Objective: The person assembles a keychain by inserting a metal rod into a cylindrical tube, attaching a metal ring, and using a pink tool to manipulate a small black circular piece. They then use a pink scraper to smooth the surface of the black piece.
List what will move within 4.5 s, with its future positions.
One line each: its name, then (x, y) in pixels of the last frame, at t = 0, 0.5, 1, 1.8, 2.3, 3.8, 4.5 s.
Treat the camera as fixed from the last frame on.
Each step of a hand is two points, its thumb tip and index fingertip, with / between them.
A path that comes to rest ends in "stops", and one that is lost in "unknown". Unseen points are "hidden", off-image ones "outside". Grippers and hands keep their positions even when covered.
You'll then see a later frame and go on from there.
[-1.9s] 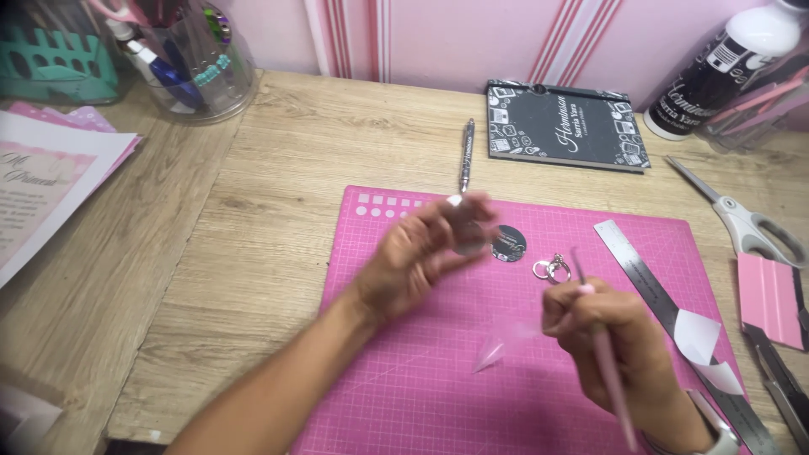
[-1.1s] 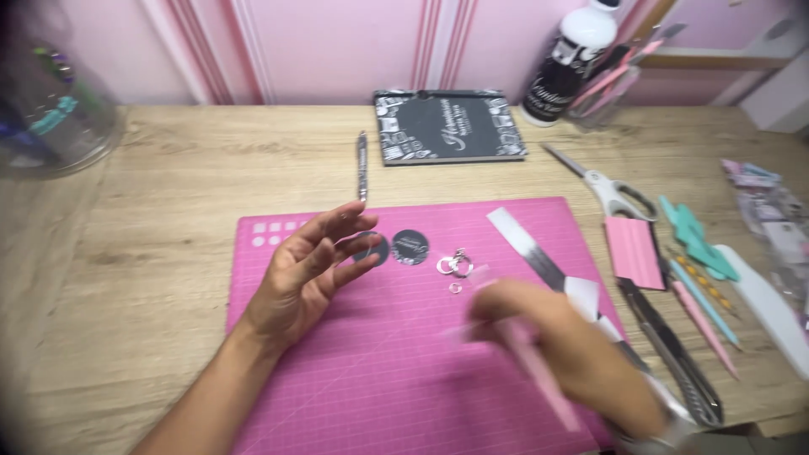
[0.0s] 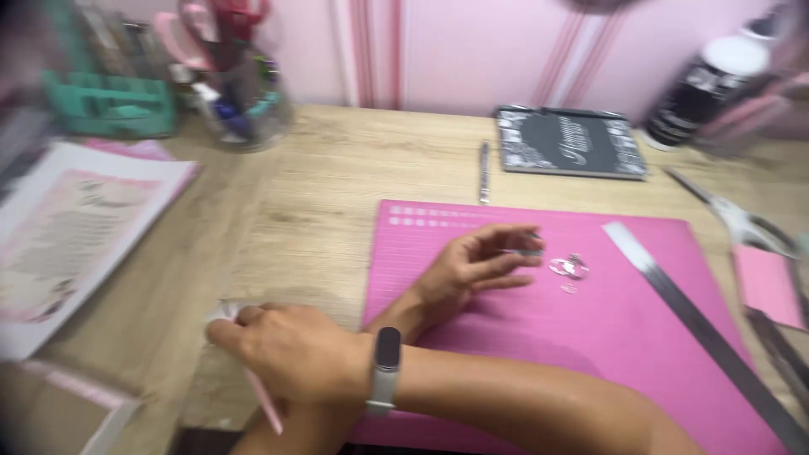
pink weeding hook tool: (257, 385) (677, 238) (669, 266) (656, 309) (656, 309) (713, 223) (631, 256)
clear acrylic disc: (521, 250) (525, 306) (535, 341) stops
curled white paper strip: (222, 315) (251, 318) stops
round black printed sticker: (533, 246) (533, 246) (533, 246) (555, 237) (532, 272) (508, 249) (534, 284)
left hand: (517, 262)/(534, 230) (533, 329)/(554, 289) (541, 374)/(571, 315) (532, 306)/(536, 282) (518, 256)/(510, 240) (514, 244)/(513, 229) (543, 279)/(536, 250)
right hand: (250, 357)/(233, 344) (653, 263)/(663, 269) (580, 262)/(580, 230) (565, 245)/(561, 235) (549, 282)/(543, 278) (674, 226)/(670, 227) (580, 261)/(570, 265)

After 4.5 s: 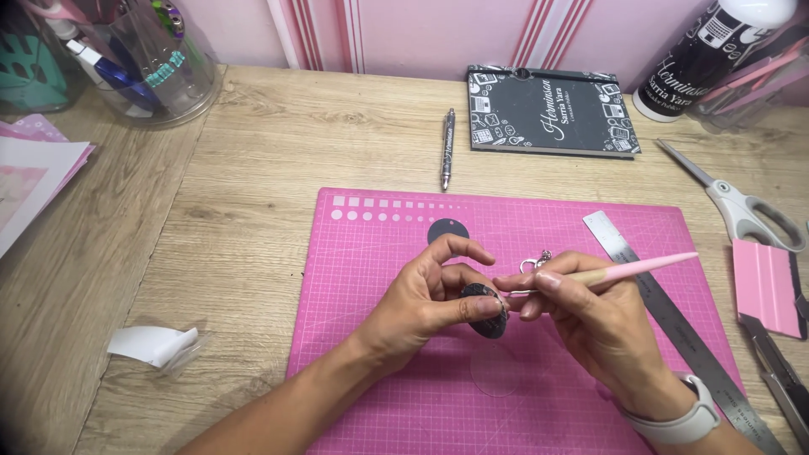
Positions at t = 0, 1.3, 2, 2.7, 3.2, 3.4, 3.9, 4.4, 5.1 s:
left hand: (495, 305)/(491, 264) (493, 303)/(480, 267) (492, 304)/(475, 268) (493, 302)/(473, 268) (492, 302)/(472, 268) stops

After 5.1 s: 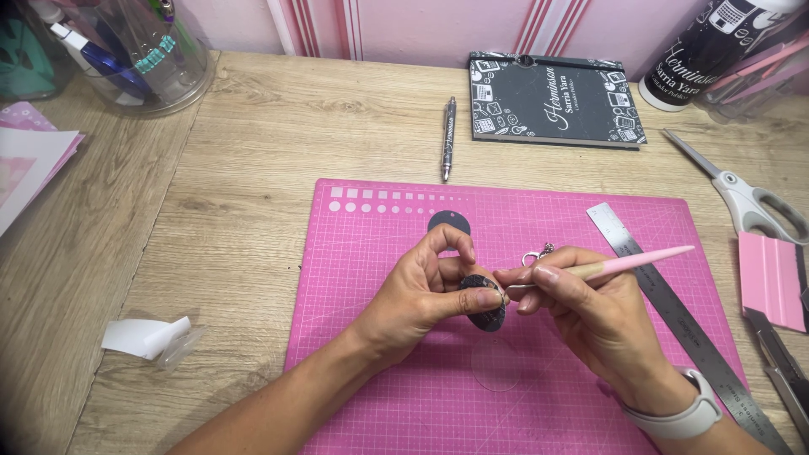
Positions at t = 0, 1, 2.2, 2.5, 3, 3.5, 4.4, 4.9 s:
pink weeding hook tool: (603, 267) (602, 268) (604, 267) (603, 267) (603, 267) (603, 267) (604, 265) (668, 240)
round black printed sticker: (483, 303) (483, 303) (482, 303) (482, 304) (483, 303) (483, 303) (494, 321) (480, 306)
left hand: (493, 297)/(468, 264) (493, 296)/(465, 265) (493, 298)/(464, 266) (492, 298)/(464, 266) (494, 298)/(465, 266) (494, 298)/(463, 266) (505, 324)/(501, 286) (494, 299)/(478, 283)
right hand: (543, 276)/(526, 277) (541, 276)/(525, 276) (541, 276)/(524, 276) (542, 277)/(525, 276) (542, 276)/(525, 276) (541, 277)/(525, 276) (531, 279)/(521, 289) (630, 283)/(653, 282)

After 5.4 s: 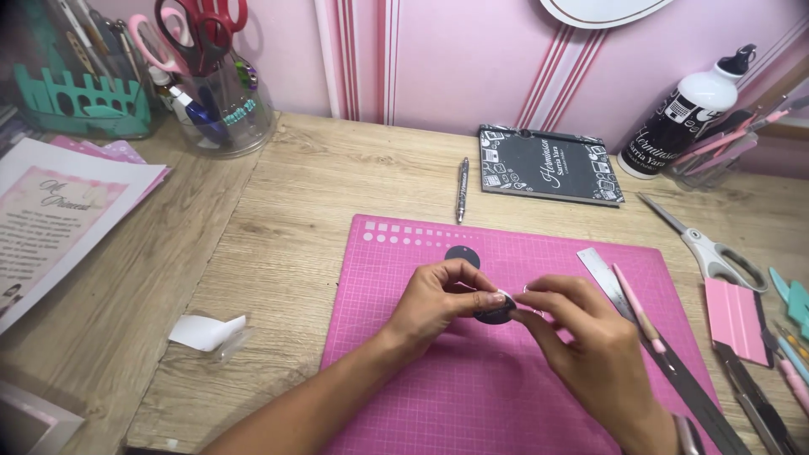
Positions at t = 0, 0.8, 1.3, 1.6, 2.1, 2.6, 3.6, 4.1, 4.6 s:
round black printed sticker: (496, 307) (494, 316) (608, 330) (612, 375) (525, 409) (519, 402) (510, 396) stops
round white sticker backing: hidden (498, 297) (447, 281) (257, 349) (217, 360) stops
left hand: (501, 300)/(492, 293) (492, 282)/(492, 291) (446, 270)/(438, 270) (252, 348)/(258, 330) (491, 404)/(473, 352) (499, 402)/(474, 366) (491, 381)/(471, 355) (492, 391)/(489, 394) (483, 377)/(491, 377)
right hand: (518, 320)/(519, 300) (518, 304)/(513, 298) (629, 333)/(622, 328) (624, 356)/(617, 345) (553, 409)/(572, 385) (553, 416)/(547, 405) (534, 408)/(534, 416) unknown

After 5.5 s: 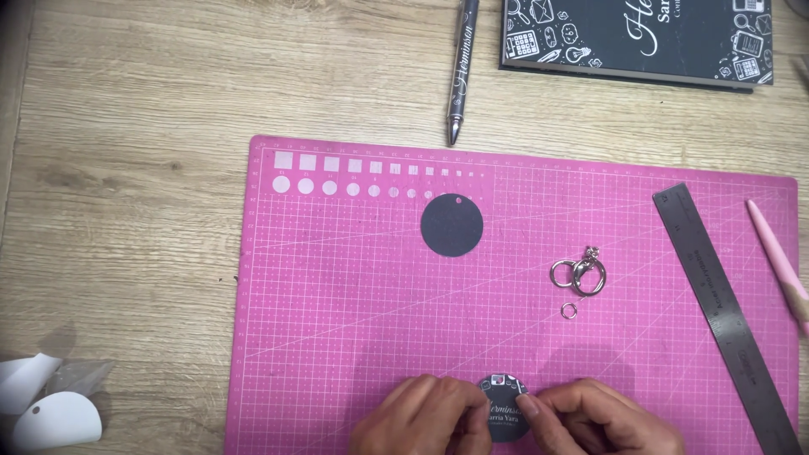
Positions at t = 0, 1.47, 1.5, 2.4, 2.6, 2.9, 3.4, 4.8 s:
round black printed sticker: (502, 407) (504, 408) (504, 408) (510, 443) (501, 419) (504, 416) (501, 413) (505, 437)
left hand: (460, 394)/(477, 417) (461, 394)/(477, 413) (461, 394)/(476, 413) outside/(506, 448) outside/(490, 442) outside/(495, 442) outside/(491, 441) outside
right hand: (521, 393)/(527, 418) (519, 400)/(532, 422) (519, 401)/(533, 422) outside (568, 427)/(491, 425) outside/(523, 421) (556, 451)/(503, 431) outside

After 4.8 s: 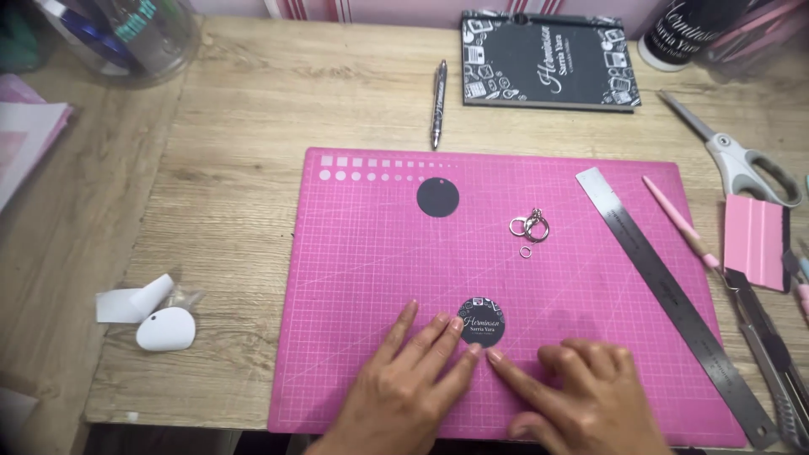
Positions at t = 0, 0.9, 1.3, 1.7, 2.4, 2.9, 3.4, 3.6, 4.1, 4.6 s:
round black printed sticker: (480, 322) (486, 324) (479, 324) (468, 312) hidden hidden (473, 319) (480, 328) (481, 316) (481, 316)
pink scraper with black edge: (756, 241) (740, 227) (789, 178) (533, 340) (484, 302) (499, 312) (585, 353) (658, 335) (501, 372) (495, 337)
left hand: (446, 385)/(475, 352) (495, 328)/(469, 293) (508, 440)/(476, 350) (454, 371)/(471, 348) (456, 365)/(462, 356) (459, 347)/(463, 291) (427, 340)/(458, 321) (436, 359)/(466, 341) (459, 376)/(458, 378) (455, 367)/(463, 382)
right hand: (506, 429)/(500, 359) (720, 227)/(796, 201) (785, 162)/(807, 163) (501, 375)/(478, 342) (463, 323)/(443, 300) (480, 348)/(455, 326) (586, 390)/(570, 380) (632, 329)/(702, 303) (492, 372)/(473, 347) (470, 347)/(466, 309)

